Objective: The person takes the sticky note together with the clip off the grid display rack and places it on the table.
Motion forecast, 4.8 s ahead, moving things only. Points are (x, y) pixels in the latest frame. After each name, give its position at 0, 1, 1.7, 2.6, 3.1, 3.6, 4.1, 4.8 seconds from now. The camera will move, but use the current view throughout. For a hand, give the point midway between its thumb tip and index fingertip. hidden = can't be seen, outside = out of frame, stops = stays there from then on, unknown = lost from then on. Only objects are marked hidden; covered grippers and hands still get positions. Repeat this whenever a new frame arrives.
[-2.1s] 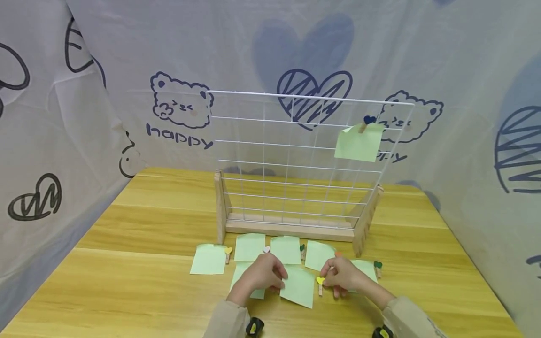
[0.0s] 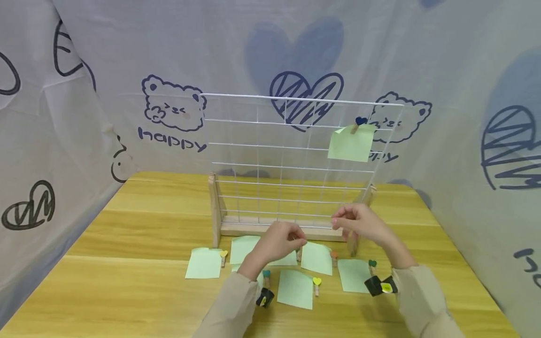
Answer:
left hand: (303, 238) (317, 200) (323, 176) (328, 148) (331, 145) (331, 147) stops
right hand: (328, 219) (337, 176) (344, 154) (355, 123) stops

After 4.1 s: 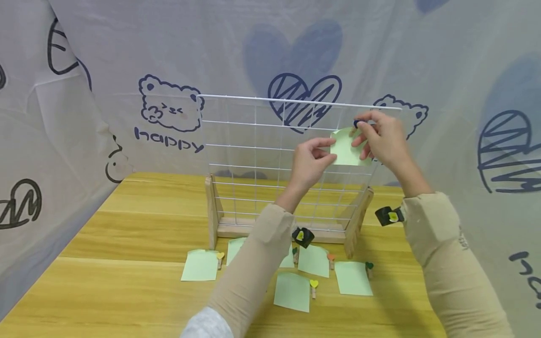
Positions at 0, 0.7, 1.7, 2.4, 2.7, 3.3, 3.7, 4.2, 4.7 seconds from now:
light green sticky note: (347, 148) (346, 149) (345, 163) (341, 175) (339, 182) (336, 198) (334, 210) (335, 224) (337, 244)
wooden clip with blue heart: (356, 126) (356, 127) (364, 142) (362, 162) (361, 172) (362, 189) (362, 201) (361, 221) (364, 238)
left hand: (331, 150) (329, 152) (325, 164) (320, 175) (319, 182) (315, 198) (314, 209) (316, 221) (317, 239)
right hand: (350, 125) (350, 126) (359, 138) (356, 160) (354, 170) (355, 186) (356, 198) (355, 216) (358, 232)

